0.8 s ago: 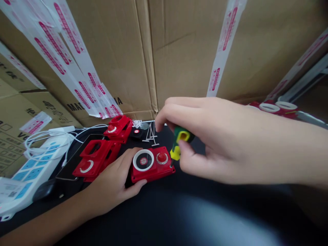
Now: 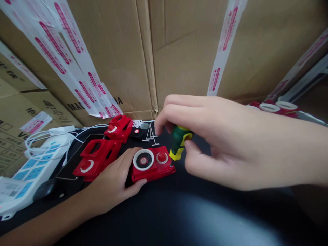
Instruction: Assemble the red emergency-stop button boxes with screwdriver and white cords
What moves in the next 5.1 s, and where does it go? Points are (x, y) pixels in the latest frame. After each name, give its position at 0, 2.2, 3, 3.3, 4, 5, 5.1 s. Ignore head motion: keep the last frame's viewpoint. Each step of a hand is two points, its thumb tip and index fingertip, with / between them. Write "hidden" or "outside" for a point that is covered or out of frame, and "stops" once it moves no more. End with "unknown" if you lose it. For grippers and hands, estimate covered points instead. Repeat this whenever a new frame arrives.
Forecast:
green and yellow screwdriver: (177, 147) (173, 138) (184, 146) (179, 151) (172, 158) (179, 110) (181, 112)
right hand: (177, 146)/(167, 145) (178, 139)/(155, 130) (179, 157)/(179, 159) unknown

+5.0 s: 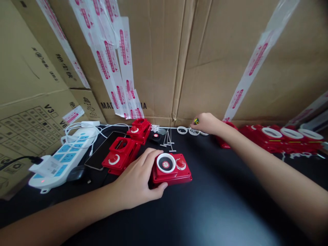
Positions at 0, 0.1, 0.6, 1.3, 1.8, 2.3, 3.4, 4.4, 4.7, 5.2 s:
green and yellow screwdriver: (196, 122) (198, 124) (230, 139) (201, 169) (220, 159) (225, 149) (245, 175) hidden hidden hidden
red box cover with round opening: (173, 166) (173, 166) (174, 166) (175, 166) (186, 152) (200, 148) (205, 158) stops
red box base tray: (173, 178) (173, 178) (173, 177) (174, 178) (172, 173) (173, 171) (177, 183) (177, 184) stops
white plastic ring: (166, 163) (166, 163) (166, 163) (166, 164) (180, 146) (193, 143) (203, 155) stops
black button module with red center: (166, 165) (166, 165) (166, 165) (166, 165) (166, 165) (166, 165) (171, 177) (172, 177) stops
clear round disc: hidden hidden hidden hidden hidden (165, 162) (171, 174) (167, 128) (166, 128) (163, 128)
left hand: (161, 182)/(165, 155) (161, 182)/(164, 155) (160, 179)/(164, 156) (162, 182)/(163, 152) (161, 180)/(158, 146) (160, 181)/(161, 155) (162, 193)/(171, 163) (169, 192)/(171, 169) (170, 194)/(171, 170) (171, 195)/(171, 171)
right hand: (188, 126)/(190, 122) (191, 126)/(192, 122) (219, 135)/(214, 118) (183, 180)/(179, 149) (195, 166)/(193, 134) (207, 155)/(207, 138) (227, 161)/(218, 147) (166, 133)/(166, 127) unknown

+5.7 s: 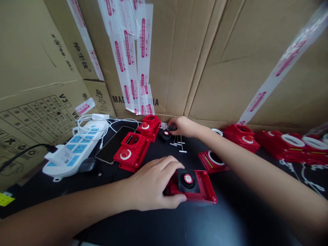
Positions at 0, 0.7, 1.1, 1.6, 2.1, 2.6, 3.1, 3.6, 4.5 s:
red box cover with round opening: (215, 161) (215, 161) (215, 161) (215, 161) (215, 161) (215, 161) (222, 161) (219, 178) (199, 204)
red box base tray: (192, 187) (192, 192) (190, 183) (189, 184) (188, 180) (191, 176) (188, 167) (190, 173) (193, 162)
white plastic ring: (216, 158) (216, 158) (216, 158) (216, 158) (216, 158) (216, 158) (221, 158) (220, 172) (192, 199)
black button module with red center: (188, 180) (187, 179) (181, 140) (167, 132) stops
left hand: (184, 199)/(184, 172) (184, 196)/(180, 176) (183, 205)/(181, 170) (184, 204)/(181, 171) (180, 194)/(181, 169) (176, 184)/(182, 168) (169, 174)/(176, 155) (174, 180)/(180, 159) (181, 218)/(181, 190)
right hand: (168, 132)/(167, 127) (190, 190)/(187, 185) (180, 145)/(181, 142) (164, 134)/(164, 130) (202, 132)/(202, 133) (240, 153)/(241, 156) (222, 170)/(215, 148) (219, 195)/(212, 163) (199, 233)/(192, 190)

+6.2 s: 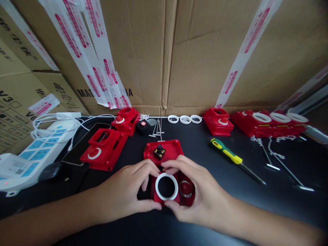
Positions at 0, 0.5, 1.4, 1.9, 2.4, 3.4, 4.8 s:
right hand: (167, 202)/(162, 167) (161, 205)/(161, 166) (165, 207)/(161, 167) (172, 204)/(158, 171) (180, 202)/(159, 176) (173, 199)/(170, 182) (180, 205)/(165, 187)

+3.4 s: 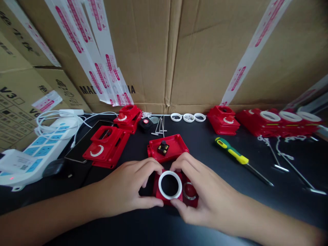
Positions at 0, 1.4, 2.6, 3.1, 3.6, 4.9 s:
white plastic ring: (170, 185) (171, 188) (171, 189) (171, 190) (172, 189) (176, 124)
left hand: (161, 204)/(163, 177) (162, 207)/(161, 180) (162, 207)/(164, 181) (162, 211)/(163, 180) (161, 211)/(162, 182) (164, 214)/(163, 182)
right hand: (176, 199)/(174, 181) (184, 205)/(168, 186) (174, 207)/(166, 173) (182, 207)/(165, 172) (182, 207)/(167, 173) (177, 124)/(179, 119)

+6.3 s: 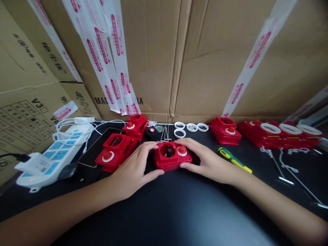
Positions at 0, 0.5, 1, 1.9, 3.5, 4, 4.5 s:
red box cover with round opening: (174, 154) (180, 168) (181, 173) (183, 179) (264, 164) (253, 157) (251, 160)
red box base tray: (173, 163) (179, 176) (181, 181) (182, 187) (262, 173) (251, 166) (249, 170)
left hand: (161, 169)/(159, 147) (161, 183)/(164, 154) (159, 189)/(166, 158) (157, 190)/(168, 159) (158, 184)/(169, 162) (157, 185)/(170, 165) (156, 184)/(170, 166)
right hand: (180, 166)/(173, 145) (188, 183)/(178, 160) (189, 193)/(179, 160) (191, 204)/(181, 172) (255, 172)/(278, 183) (240, 161)/(262, 170) (281, 141)/(281, 154)

